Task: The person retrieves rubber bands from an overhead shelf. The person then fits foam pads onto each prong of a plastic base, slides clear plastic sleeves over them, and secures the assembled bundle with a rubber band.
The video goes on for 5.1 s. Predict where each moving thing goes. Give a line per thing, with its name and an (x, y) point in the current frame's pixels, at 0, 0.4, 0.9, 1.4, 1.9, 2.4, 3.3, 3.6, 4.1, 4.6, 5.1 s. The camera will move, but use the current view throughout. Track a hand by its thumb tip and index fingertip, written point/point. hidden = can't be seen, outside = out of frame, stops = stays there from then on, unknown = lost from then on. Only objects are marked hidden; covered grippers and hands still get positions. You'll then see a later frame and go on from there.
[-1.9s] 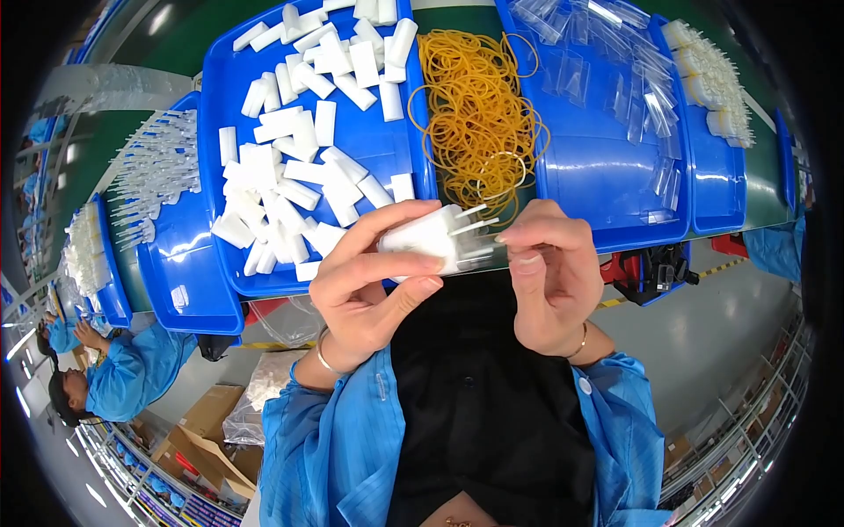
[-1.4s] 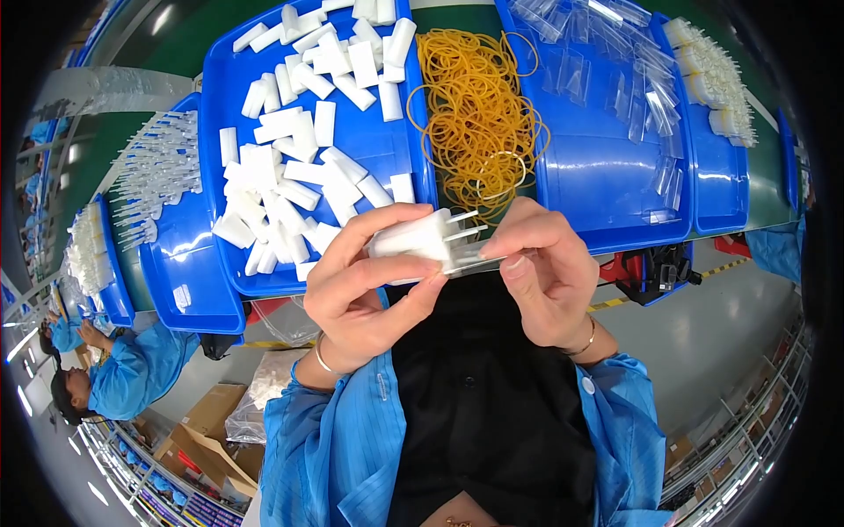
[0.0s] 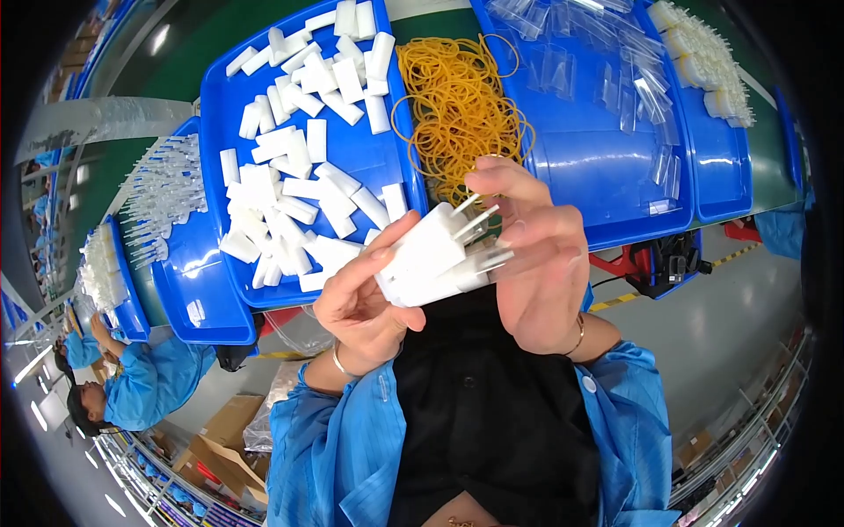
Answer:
bundle of white foam pads on a pronged base: (427, 260) (434, 248) (443, 257) (449, 246) (394, 255) (433, 238) (415, 235) (406, 236) (406, 243) (397, 247) (423, 246)
clear plastic sleeve: (494, 262) (498, 239) (477, 259) (476, 255) hidden hidden hidden hidden hidden hidden hidden
clear plastic sleeve: hidden hidden hidden hidden hidden (578, 205) (484, 236) (470, 238) (457, 252) (455, 262) (489, 250)
left hand: (425, 342)/(381, 247) (423, 329)/(382, 216) (443, 340)/(398, 234) (434, 315)/(393, 213) (346, 295)/(361, 209) (407, 290)/(393, 215) (399, 286)/(388, 244) (396, 287)/(387, 247) (414, 282)/(409, 262) (423, 278)/(405, 265) (413, 296)/(385, 235)
right hand: (557, 256)/(503, 227) (534, 223)/(450, 179) (543, 211)/(418, 156) (525, 224)/(430, 151) (589, 117)/(601, 93) (600, 187)/(596, 188) (498, 234)/(496, 214) (490, 236)/(485, 218) (490, 249)/(482, 228) (474, 261)/(465, 246) (521, 224)/(486, 217)

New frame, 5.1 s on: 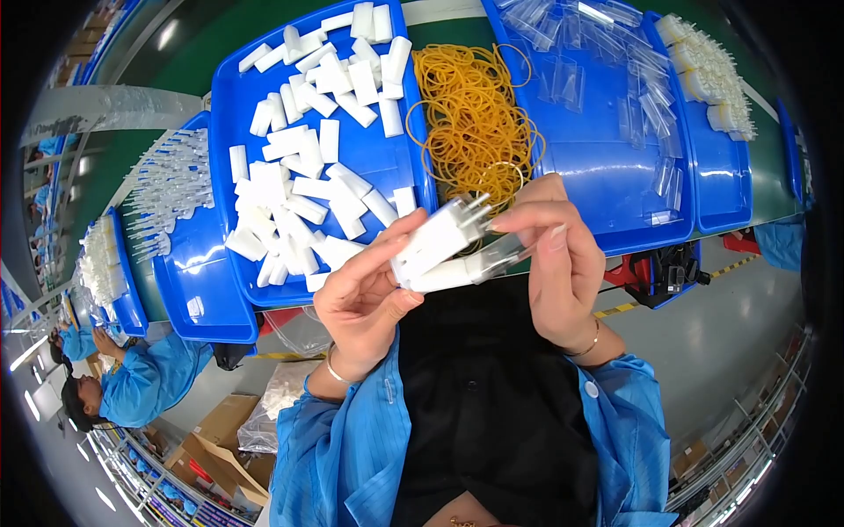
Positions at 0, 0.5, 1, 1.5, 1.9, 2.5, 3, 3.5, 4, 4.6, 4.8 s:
bundle of white foam pads on a pronged base: (438, 249) (459, 251) (463, 237) (467, 237) (443, 250) (403, 221) (419, 210) (439, 239) (448, 243) stops
clear plastic sleeve: (504, 254) (505, 253) (509, 229) (498, 229) hidden hidden hidden hidden hidden hidden hidden
clear plastic sleeve: hidden hidden hidden hidden hidden hidden hidden (630, 156) (621, 168) (554, 223) (530, 230)
left hand: (426, 298)/(401, 237) (448, 304)/(424, 238) (449, 299)/(427, 221) (453, 306)/(408, 227) (440, 309)/(371, 247) (386, 276)/(347, 190) (388, 255)/(382, 183) (381, 281)/(394, 226) (414, 283)/(401, 217) (425, 292)/(420, 238) (422, 287)/(418, 233)
right hand: (535, 230)/(501, 223) (525, 239)/(503, 232) (554, 205)/(497, 144) (559, 180)/(467, 126) (518, 233)/(423, 165) (606, 171)/(573, 103) (629, 129)/(632, 112) (613, 137)/(626, 144) (646, 161)/(629, 156) (580, 215)/(575, 194) (548, 230)/(553, 204)

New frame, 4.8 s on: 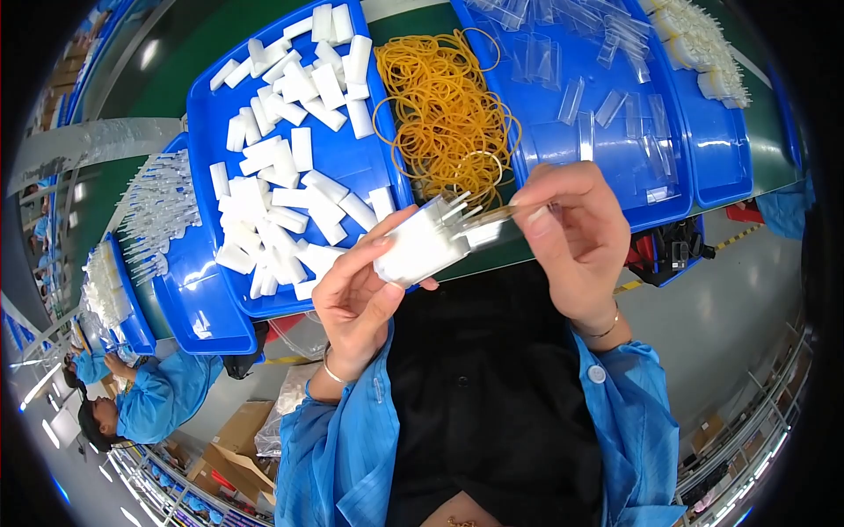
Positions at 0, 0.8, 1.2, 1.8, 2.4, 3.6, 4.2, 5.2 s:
bundle of white foam pads on a pronged base: (419, 245) (410, 245) (405, 249) (408, 255) (415, 264) (435, 254) (437, 264) (410, 304)
clear plastic sleeve: (500, 225) (469, 243) (462, 247) (467, 260) (475, 279) (492, 259) (461, 270) hidden
left hand: (396, 292)/(386, 238) (386, 281)/(399, 244) (388, 286)/(411, 267) (418, 301)/(410, 261) (435, 303)/(428, 281) (424, 306)/(394, 220) (436, 328)/(386, 251) (420, 347)/(404, 257)
right hand: (520, 224)/(523, 194) (490, 249)/(508, 219) (489, 250)/(498, 223) (484, 266)/(496, 237) (485, 297)/(505, 266) (514, 255)/(495, 224) (521, 255)/(409, 167) (401, 358)/(368, 263)

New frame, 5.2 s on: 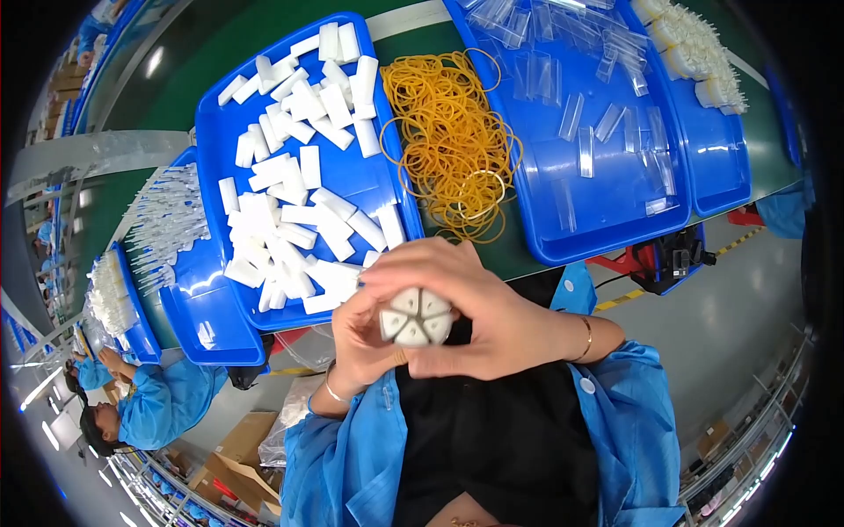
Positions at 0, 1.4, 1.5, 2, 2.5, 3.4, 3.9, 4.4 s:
bundle of white foam pads on a pronged base: (417, 319) (368, 300) (368, 299) (381, 302) (422, 322) (358, 305) (405, 330) (372, 311)
yellow rubber band: hidden (457, 254) (471, 244) (505, 233) (414, 317) (431, 342) (411, 355) (395, 351)
left hand: (426, 359)/(410, 274) (385, 340)/(405, 321) (378, 341)/(401, 320) (419, 347)/(415, 317) (457, 391)/(457, 318) (389, 390)/(398, 300) (433, 403)/(441, 341) (409, 372)/(406, 347)
right hand: (409, 369)/(377, 280) (478, 275)/(444, 290) (487, 269)/(457, 274) (481, 255)/(477, 210) (432, 368)/(385, 294) (492, 374)/(527, 345) (450, 343)/(469, 338) (451, 358)/(470, 350)

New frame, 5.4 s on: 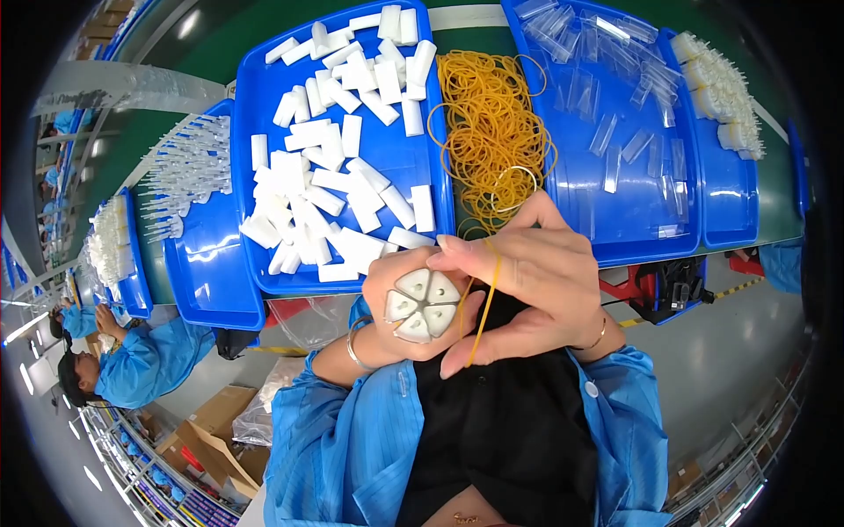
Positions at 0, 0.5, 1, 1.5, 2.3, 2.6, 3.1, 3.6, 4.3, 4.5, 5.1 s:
bundle of white foam pads on a pronged base: (423, 306) (460, 308) (462, 288) (486, 303) (471, 311) (474, 315) (480, 341) (488, 358) (507, 340) (541, 335) (685, 227)
yellow rubber band: (485, 303) (461, 299) (430, 295) (487, 313) (446, 333) (445, 335) (446, 342) (457, 348) (479, 334) (518, 325) (674, 214)
left hand: (474, 297)/(463, 274) (503, 324)/(487, 285) (501, 300)/(472, 270) (490, 371)/(511, 337) (490, 364)/(508, 303) (492, 363)/(511, 307) (506, 367)/(520, 313) (508, 363)/(523, 316) (508, 363)/(526, 321) (530, 363)/(550, 303) (589, 308)/(592, 198)
right hand: (451, 353)/(442, 248) (454, 348)/(438, 278) (453, 379)/(431, 232) (512, 322)/(464, 284) (463, 366)/(429, 299) (471, 384)/(429, 300) (449, 374)/(424, 327) (465, 400)/(445, 356) (520, 383)/(513, 314) (538, 364)/(558, 305) (658, 240)/(699, 218)

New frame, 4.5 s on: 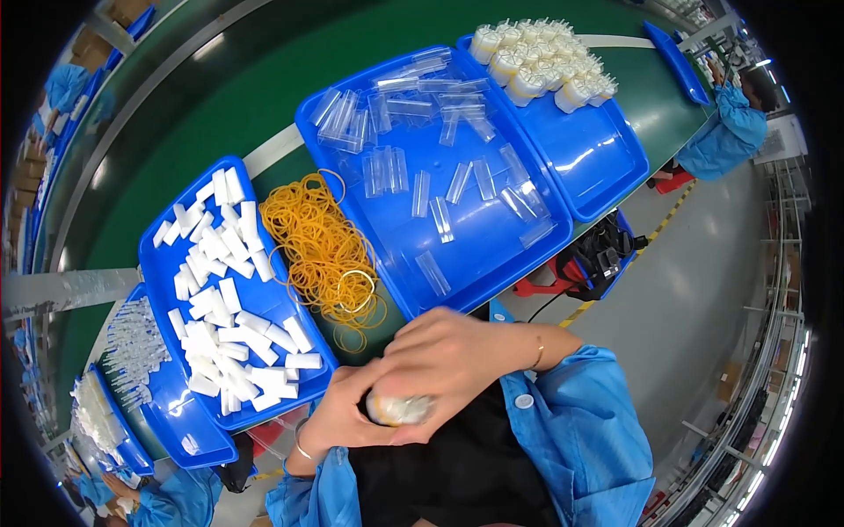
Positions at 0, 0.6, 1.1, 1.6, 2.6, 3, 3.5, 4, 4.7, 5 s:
bundle of white foam pads on a pronged base: (398, 406) (473, 267) (396, 393) (392, 411) (387, 402) (374, 389) (401, 418) (371, 415) (354, 394) (353, 383)
yellow rubber band: (373, 406) (454, 264) (368, 390) (365, 413) (362, 404) (353, 400) (374, 422) (343, 405) (342, 368) hidden
left hand: (412, 426)/(404, 375) (431, 369)/(380, 289) (424, 388)/(408, 347) (423, 399)/(405, 351) (419, 401)/(393, 338) (404, 420)/(384, 355) (394, 430)/(387, 384) (379, 408)/(356, 367) (376, 407)/(342, 356) (384, 416)/(337, 354)
right hand: (401, 429)/(383, 386) (449, 295)/(484, 249) (386, 444)/(340, 387) (376, 444)/(341, 415) (377, 435)/(337, 400) (369, 423)/(338, 385) (395, 435)/(343, 412) (381, 432)/(338, 392) (369, 418)/(359, 375) (373, 397)/(372, 397)

